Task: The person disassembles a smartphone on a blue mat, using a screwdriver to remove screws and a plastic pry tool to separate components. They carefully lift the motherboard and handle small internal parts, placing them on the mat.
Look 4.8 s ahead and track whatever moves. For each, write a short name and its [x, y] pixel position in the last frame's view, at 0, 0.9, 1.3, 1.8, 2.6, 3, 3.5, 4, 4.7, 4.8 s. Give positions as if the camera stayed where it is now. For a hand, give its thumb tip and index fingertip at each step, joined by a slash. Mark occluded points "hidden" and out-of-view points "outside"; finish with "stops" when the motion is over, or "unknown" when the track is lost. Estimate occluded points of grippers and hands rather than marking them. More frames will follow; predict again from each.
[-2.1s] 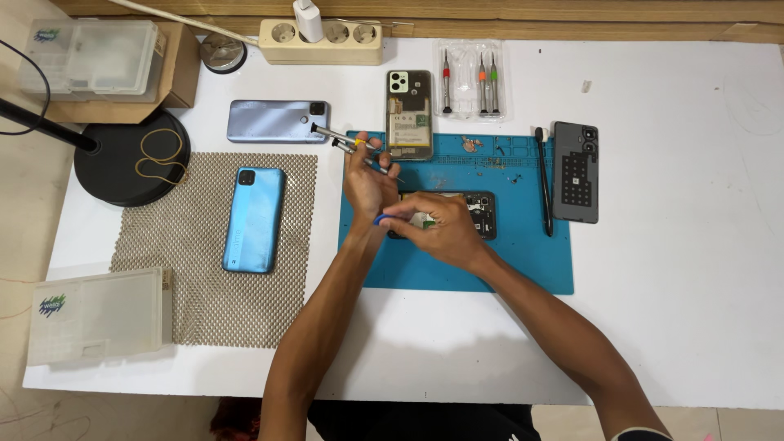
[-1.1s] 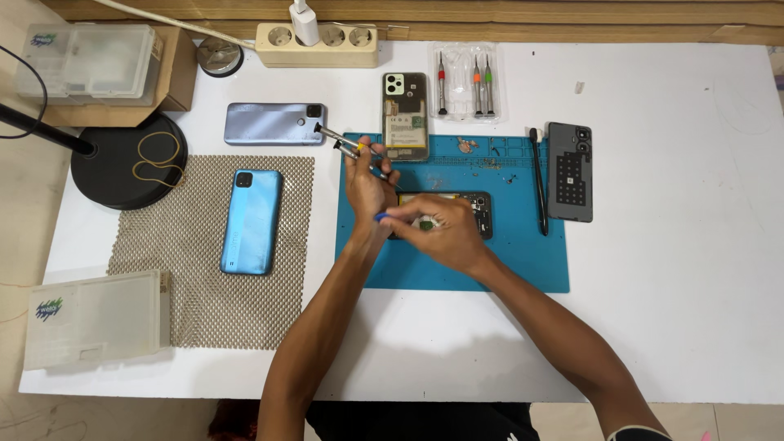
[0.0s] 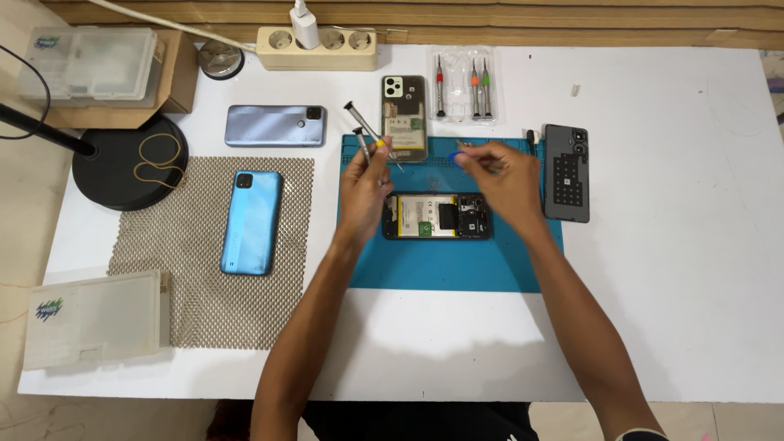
blue triangular pry pick: [454, 158] hidden hidden [473, 166] stops
silver screwdriver with yellow band: [372, 134] [424, 171] [447, 160] [507, 169] [515, 173] stops
silver screwdriver with blue band: [366, 153] [405, 182] [386, 168] [381, 165] [368, 164] [395, 173] [405, 180] [424, 190] [416, 184] [423, 182]
opened smartphone with exposed battery: [437, 216] [437, 216] [437, 216] [437, 216] [437, 216] [410, 221] [400, 220] stops
left hand: [384, 149]/[397, 143] [416, 194]/[417, 172] [392, 181]/[407, 163] [382, 177]/[395, 160] [377, 172]/[381, 156] [403, 186]/[375, 146] [412, 191]/[402, 158] [421, 205]/[426, 171] [428, 195]/[423, 156] [423, 198]/[425, 160]
right hand: [459, 160]/[461, 156] [419, 185]/[419, 169] [441, 179]/[440, 170] [503, 173]/[509, 169] [462, 259]/[473, 179] [438, 256]/[451, 186] [432, 255]/[448, 189] [432, 256]/[445, 192] stops

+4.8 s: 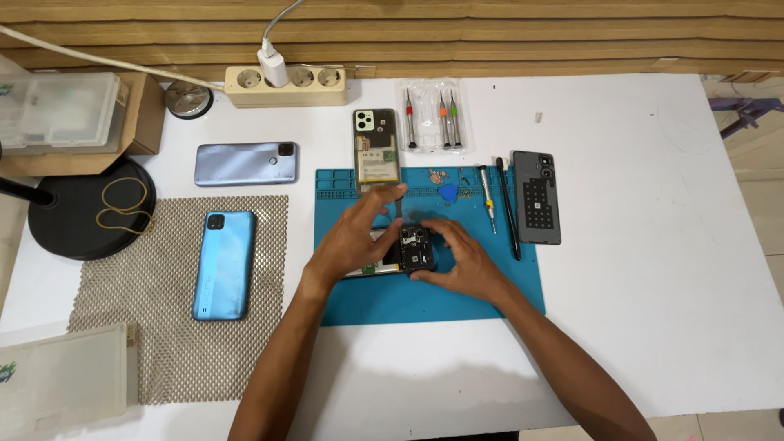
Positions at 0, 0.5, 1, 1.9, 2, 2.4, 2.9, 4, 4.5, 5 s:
silver screwdriver with blue band: [399, 211] [401, 214] [405, 213] [393, 214] [398, 213] [398, 214] [392, 209] [389, 207] [404, 212] [415, 215]
left hand: [400, 226]/[400, 190] [410, 227]/[409, 192] [412, 232]/[406, 195] [407, 227]/[393, 190] [405, 236]/[398, 194] [402, 230]/[399, 191] [406, 221]/[394, 186] [403, 223]/[374, 180] [411, 228]/[402, 187] [424, 228]/[423, 192]
right hand: [414, 282]/[422, 223] [415, 282]/[424, 224] [416, 285]/[424, 224] [414, 285]/[423, 225] [415, 283]/[423, 225] [415, 283]/[423, 224] [414, 281]/[422, 221] [412, 258]/[421, 220] [413, 263]/[421, 222] [412, 275]/[423, 218]

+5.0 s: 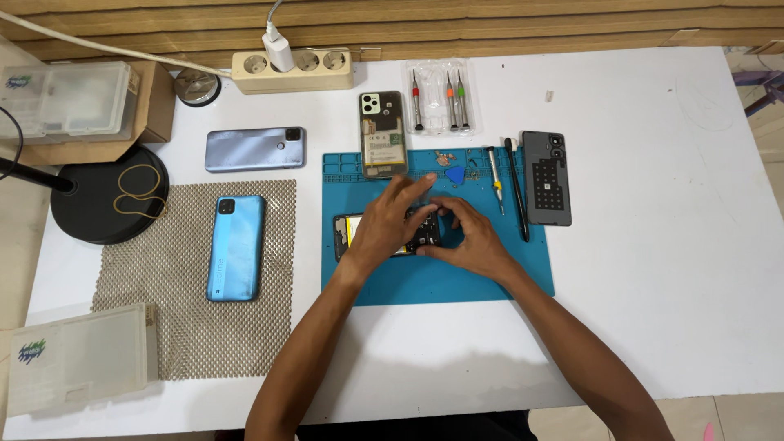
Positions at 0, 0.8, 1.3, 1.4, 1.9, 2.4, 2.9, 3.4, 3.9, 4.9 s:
left hand: [433, 210]/[431, 172] [427, 210]/[428, 175] [431, 203]/[417, 169] [434, 208]/[419, 169] [436, 205]/[425, 171] [427, 205]/[426, 171] [429, 202]/[426, 169] [436, 199]/[424, 165] [434, 206]/[428, 171] [430, 200]/[419, 162]

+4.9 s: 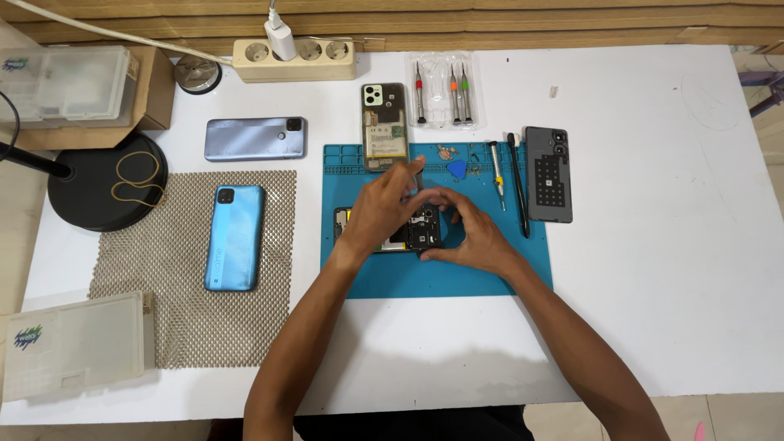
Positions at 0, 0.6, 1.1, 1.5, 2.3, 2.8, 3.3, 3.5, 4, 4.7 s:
silver screwdriver with blue band: [420, 181] [430, 184] [431, 183] [432, 185] [432, 187] [437, 187] [436, 188] [431, 185] [410, 185] [407, 178]
left hand: [434, 195]/[423, 155] [431, 203]/[438, 157] [437, 201]/[441, 158] [438, 200]/[440, 158] [441, 204]/[441, 165] [432, 209]/[444, 164] [442, 206]/[448, 166] [441, 204]/[440, 161] [423, 202]/[399, 155] [422, 198]/[387, 149]
right hand: [424, 265]/[438, 188] [423, 264]/[438, 185] [425, 262]/[439, 186] [427, 265]/[441, 189] [426, 266]/[440, 189] [427, 266]/[441, 189] [426, 265]/[441, 190] [426, 265]/[442, 189] [426, 264]/[440, 187] [432, 217]/[434, 206]

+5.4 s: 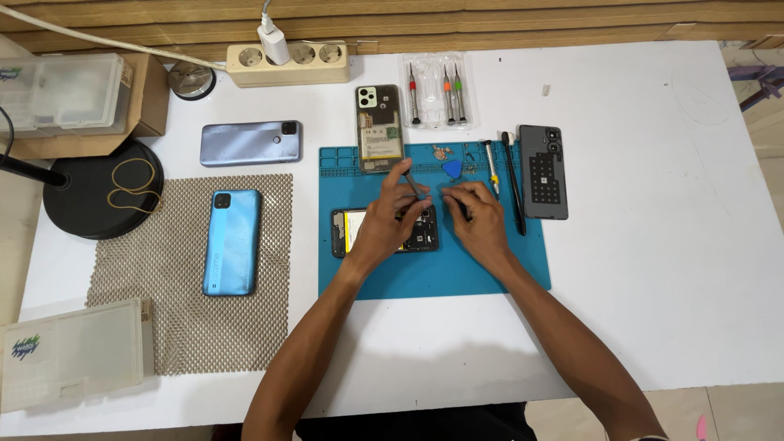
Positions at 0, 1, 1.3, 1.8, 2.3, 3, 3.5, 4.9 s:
silver screwdriver with blue band: [413, 185] [432, 186] [433, 187] [427, 185] [431, 185] [429, 177] [438, 188] [439, 184]
left hand: [426, 205]/[407, 160] [434, 202]/[442, 167] [442, 199]/[445, 168] [437, 201]/[433, 172] [442, 203]/[438, 168] [427, 199]/[432, 161] [440, 205]/[450, 172] [440, 205]/[443, 171]
right hand: [446, 201]/[442, 191] [457, 196]/[455, 180] [463, 192]/[460, 177] stops

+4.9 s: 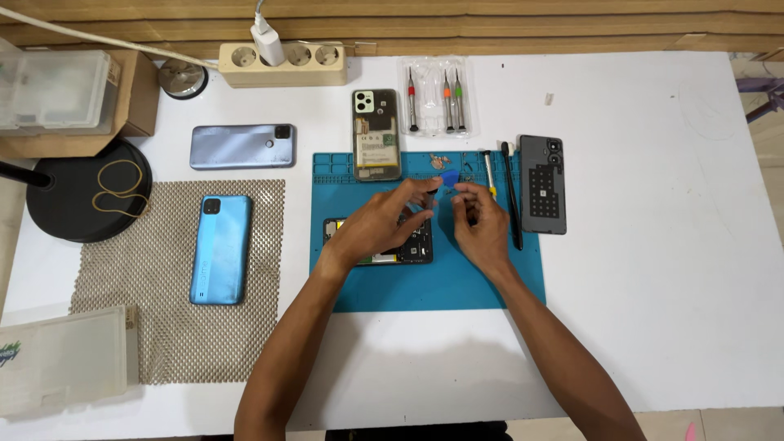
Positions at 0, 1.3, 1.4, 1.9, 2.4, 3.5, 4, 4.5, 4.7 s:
silver screwdriver with blue band: [430, 197] [430, 196] [429, 200] [430, 198] [420, 200] [427, 195] [412, 180] stops
left hand: [430, 219]/[434, 183] [426, 218]/[438, 179] [429, 222]/[438, 183] [424, 219]/[434, 181] [421, 219]/[428, 180] [427, 217]/[431, 173] [423, 196]/[399, 147] [423, 205]/[407, 156] [421, 204]/[404, 154]
right hand: [455, 201]/[457, 187] [456, 204]/[457, 190] [456, 203]/[457, 190] [456, 205]/[458, 191] [455, 210]/[456, 195] [453, 214]/[452, 203] [428, 229]/[432, 206] [438, 222]/[434, 212] [438, 221]/[434, 210]

